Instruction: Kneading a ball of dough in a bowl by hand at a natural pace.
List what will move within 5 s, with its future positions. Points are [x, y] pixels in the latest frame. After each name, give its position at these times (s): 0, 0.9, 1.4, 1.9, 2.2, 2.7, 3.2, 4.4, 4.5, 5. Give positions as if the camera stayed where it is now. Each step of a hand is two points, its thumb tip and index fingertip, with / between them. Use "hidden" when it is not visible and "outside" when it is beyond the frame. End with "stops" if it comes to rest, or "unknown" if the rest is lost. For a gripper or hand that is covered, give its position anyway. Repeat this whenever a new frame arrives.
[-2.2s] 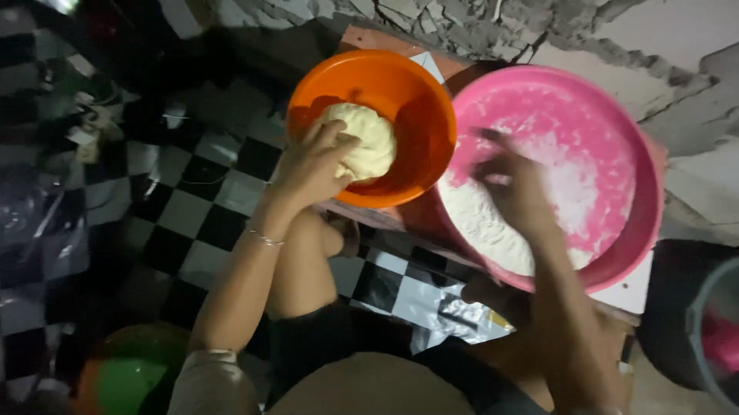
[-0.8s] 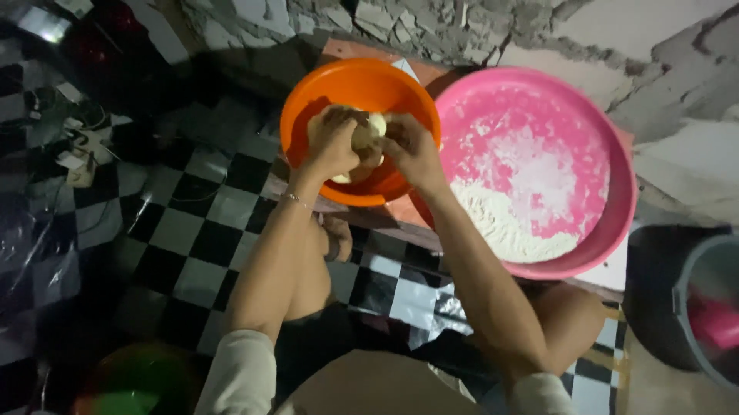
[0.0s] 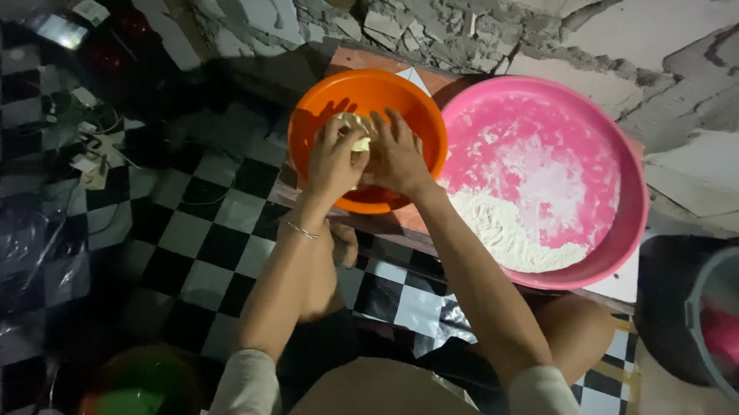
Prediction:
large pale yellow dough ball: [352, 144] [352, 146] [352, 140] [353, 152] [353, 150] [350, 149] [354, 156] [360, 155] [361, 154] [381, 151]
small piece of dough: hidden hidden hidden [344, 143] [348, 143] [346, 139] [323, 139] [367, 141] [365, 141] [375, 135]
left hand: [368, 151]/[361, 133] [353, 174]/[366, 130] [364, 156]/[358, 146] [342, 148]/[341, 139] [360, 156]/[343, 140] [356, 150]/[344, 139] [321, 124]/[327, 125] [379, 145]/[370, 136] [377, 144]/[368, 140] [366, 114]/[378, 129]
right hand: [364, 184]/[371, 113] [355, 160]/[352, 126] [354, 140]/[357, 126] [347, 161]/[347, 126] [347, 155]/[348, 119] [351, 159]/[343, 118] [356, 157]/[352, 116] [364, 162]/[360, 115] [363, 159]/[359, 116] [381, 164]/[376, 115]

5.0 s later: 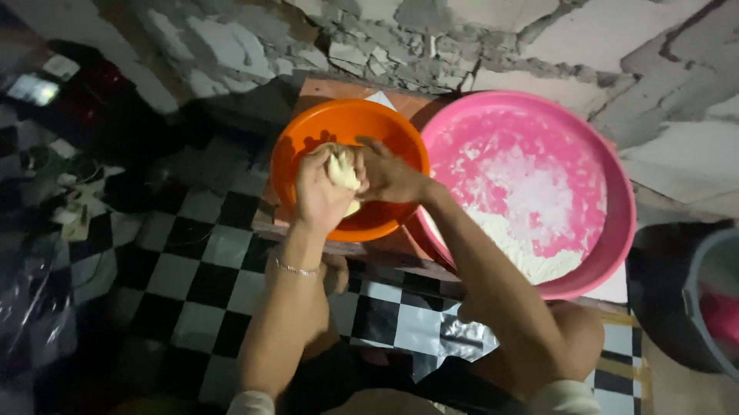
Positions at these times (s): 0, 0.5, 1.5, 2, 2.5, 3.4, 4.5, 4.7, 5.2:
large pale yellow dough ball: [349, 188] [394, 126] stops
small piece of dough: [342, 172] hidden hidden hidden hidden hidden hidden hidden [478, 212]
orange plastic bowl: [350, 169] [350, 169] [350, 139] [352, 127] stops
pink basin with flour: [525, 195] [525, 195] [506, 193] [498, 187] [509, 187] [522, 177] stops
left hand: [331, 153]/[345, 165] [461, 162]/[485, 190] [360, 194]/[392, 179] [393, 210]/[400, 185] [454, 268]/[455, 232] [445, 162]/[483, 187] [445, 162]/[480, 176] [448, 157]/[487, 171] [449, 156]/[483, 175]
right hand: [353, 197]/[344, 149] [476, 195]/[463, 194] [608, 251]/[610, 261] [624, 212]/[624, 219] [568, 167]/[544, 173] [482, 187]/[473, 203] [505, 197]/[485, 185] [508, 194]/[479, 187] [523, 174]/[507, 160]

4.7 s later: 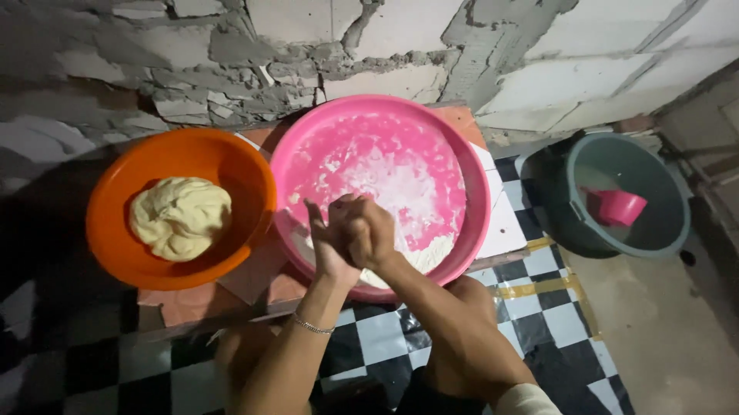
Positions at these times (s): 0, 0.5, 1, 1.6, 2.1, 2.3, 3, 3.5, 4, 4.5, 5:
small piece of dough: hidden [351, 243] [343, 246] [350, 254] [353, 256] [354, 257] [357, 259] [349, 258] [341, 258] [350, 256] [349, 254]
left hand: [303, 197]/[346, 196] [302, 197]/[346, 199] [301, 201]/[337, 187] [287, 205]/[343, 187] [285, 206]/[333, 205] [295, 207]/[338, 197] [296, 203]/[343, 192] [283, 207]/[331, 204] [291, 208]/[341, 203] [292, 206]/[350, 192] [283, 211]/[332, 207]
right hand: [363, 222]/[339, 220] [370, 196]/[354, 184] [360, 191]/[341, 197] [376, 207]/[345, 222] [370, 227]/[334, 216] [364, 224]/[335, 212] [383, 196]/[356, 227] [353, 230]/[335, 225] [354, 211]/[337, 198] [345, 222]/[341, 231] [363, 235]/[332, 224]

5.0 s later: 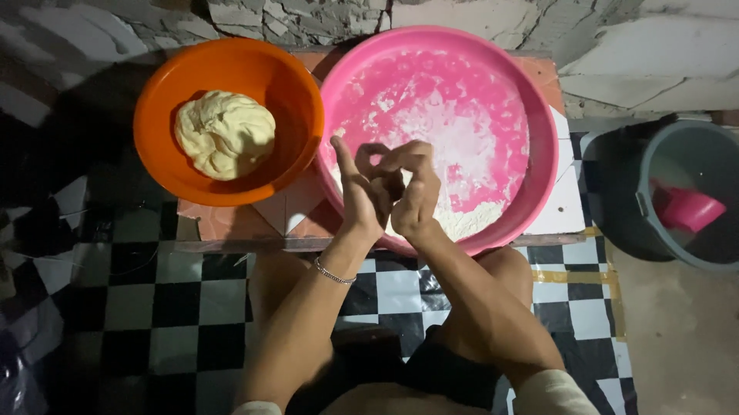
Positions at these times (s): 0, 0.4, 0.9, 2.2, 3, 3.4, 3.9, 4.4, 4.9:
left hand: [333, 145]/[385, 150] [360, 144]/[411, 143] [334, 145]/[392, 143] [328, 145]/[378, 141] [333, 142]/[386, 139] [351, 140]/[399, 141] [342, 141]/[398, 143] [342, 142]/[392, 148] [359, 145]/[397, 133]
right hand: [418, 186]/[384, 168] [433, 135]/[415, 135] [409, 160]/[399, 171] [390, 186]/[383, 178] [421, 192]/[377, 187] [410, 155]/[397, 141] [435, 152]/[397, 158] [423, 157]/[398, 143] [429, 154]/[403, 150]

